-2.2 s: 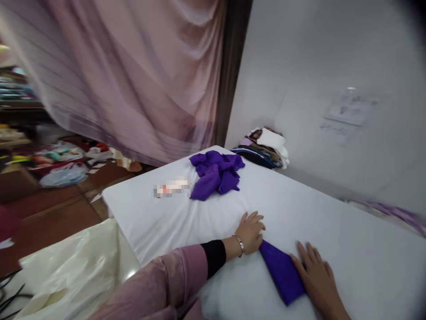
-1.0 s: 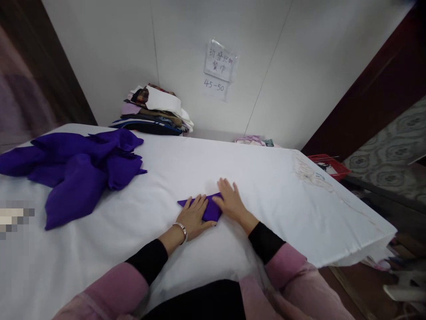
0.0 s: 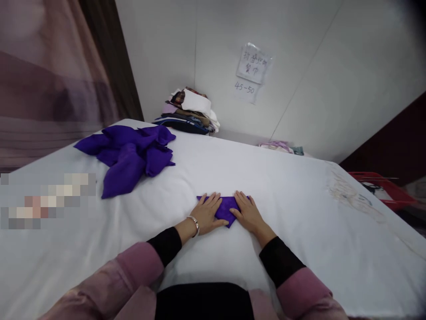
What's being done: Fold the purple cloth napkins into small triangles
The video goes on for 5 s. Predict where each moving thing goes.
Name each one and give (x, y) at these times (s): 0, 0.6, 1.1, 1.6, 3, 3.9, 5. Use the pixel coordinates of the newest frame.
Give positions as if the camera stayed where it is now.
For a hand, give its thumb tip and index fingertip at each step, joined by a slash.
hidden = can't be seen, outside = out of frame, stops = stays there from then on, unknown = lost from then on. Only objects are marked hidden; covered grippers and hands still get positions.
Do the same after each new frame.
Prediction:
purple triangular folded napkin: (226, 207) (226, 207) (226, 207) (226, 207) (226, 207) (220, 197) (221, 197)
left hand: (228, 223)/(224, 200) (197, 198)/(201, 193) (198, 196)/(205, 191) (195, 194)/(200, 195) (231, 231)/(232, 205) (219, 188)/(219, 185) (224, 211)/(230, 195)

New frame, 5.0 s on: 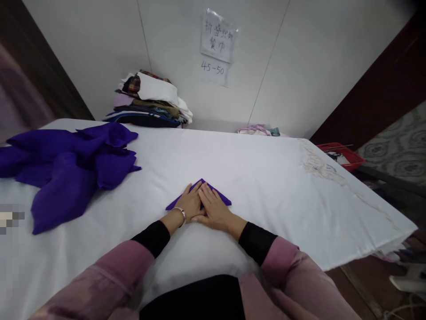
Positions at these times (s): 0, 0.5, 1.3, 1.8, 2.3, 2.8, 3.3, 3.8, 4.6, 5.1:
purple triangular folded napkin: (200, 196) (200, 196) (206, 197) (204, 195) (201, 206) (201, 210) stops
left hand: (207, 209)/(211, 190) (212, 210)/(209, 188) (205, 193)/(203, 181) (194, 190)/(192, 188) (191, 216)/(198, 219) (209, 215)/(211, 204) (212, 219)/(213, 200) (211, 220)/(216, 197) (170, 232)/(167, 211) (171, 215)/(176, 204)
right hand: (192, 220)/(198, 189) (206, 221)/(209, 196) (217, 194)/(214, 186) (214, 199)/(213, 195) (218, 200)/(212, 200) (221, 210)/(214, 200) (222, 210)/(214, 200) unknown

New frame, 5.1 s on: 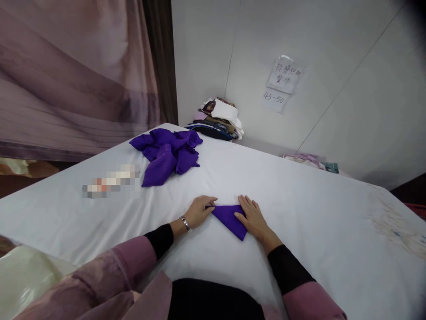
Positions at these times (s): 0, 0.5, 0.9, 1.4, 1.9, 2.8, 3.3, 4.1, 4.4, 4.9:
purple triangular folded napkin: (233, 217) (233, 217) (233, 217) (233, 217) (233, 217) (233, 217) (236, 214) (238, 215) (234, 209) (231, 208)
left hand: (213, 208)/(219, 201) (213, 208)/(216, 204) (215, 206)/(215, 209) (212, 205)/(212, 207) (241, 228)/(241, 204) (240, 226)/(239, 206) (240, 226)/(239, 207) (247, 205)/(246, 203) (242, 191)/(241, 191) (239, 189)/(241, 182)

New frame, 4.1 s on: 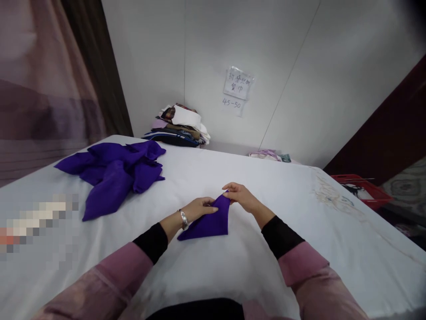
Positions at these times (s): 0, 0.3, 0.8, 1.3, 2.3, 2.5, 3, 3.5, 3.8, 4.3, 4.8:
purple triangular folded napkin: (212, 221) (207, 216) (205, 214) (207, 215) (206, 216) (205, 217) (204, 217) (203, 215) (212, 207) (220, 199) (200, 205)
left hand: (219, 209)/(219, 207) (212, 196)/(212, 197) (209, 195)/(211, 188) (211, 200)/(210, 183) (212, 197)/(210, 197) (211, 195)/(207, 196) (210, 195)/(208, 187) (210, 192)/(209, 186) (215, 208)/(214, 200) (206, 206)/(205, 204) (180, 202)/(182, 202)
right hand: (223, 194)/(223, 190) (225, 186)/(218, 188) (216, 188)/(212, 193) (217, 191)/(216, 196) (215, 198)/(214, 201) (214, 199)/(214, 202) (213, 199)/(213, 202) (210, 197)/(212, 201) (223, 186)/(224, 191) (235, 182)/(236, 189) (220, 192)/(223, 197)

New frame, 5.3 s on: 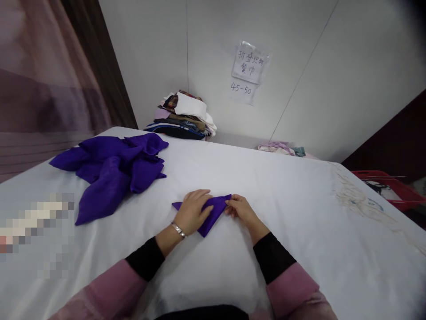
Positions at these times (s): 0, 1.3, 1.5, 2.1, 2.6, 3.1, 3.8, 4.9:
left hand: (209, 207)/(213, 198) (216, 218)/(227, 205) (217, 216)/(226, 203) (222, 207)/(225, 206) (222, 209)/(224, 209) (221, 215)/(218, 203) (183, 200)/(188, 196) (224, 221)/(231, 209)
right hand: (225, 201)/(228, 203) (228, 203)/(231, 205) (228, 201)/(232, 204) (227, 200)/(229, 204) (230, 195)/(232, 203) (234, 201)/(235, 208) (237, 199)/(237, 204) (243, 198)/(241, 199)

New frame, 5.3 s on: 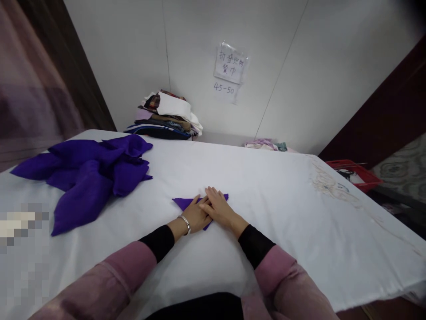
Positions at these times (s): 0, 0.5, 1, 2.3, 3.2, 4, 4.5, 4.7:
left hand: (214, 215)/(222, 201) (214, 214)/(222, 200) (191, 209)/(191, 195) (217, 225)/(212, 200) (217, 232)/(217, 207) (216, 231)/(216, 208) (194, 238)/(193, 212) (197, 232)/(193, 207)
right hand: (200, 207)/(203, 190) (207, 208)/(212, 192) (206, 211)/(212, 194) (209, 210)/(211, 194) (220, 206)/(222, 191) (209, 214)/(212, 196) (209, 218)/(212, 198) (209, 218)/(212, 199)

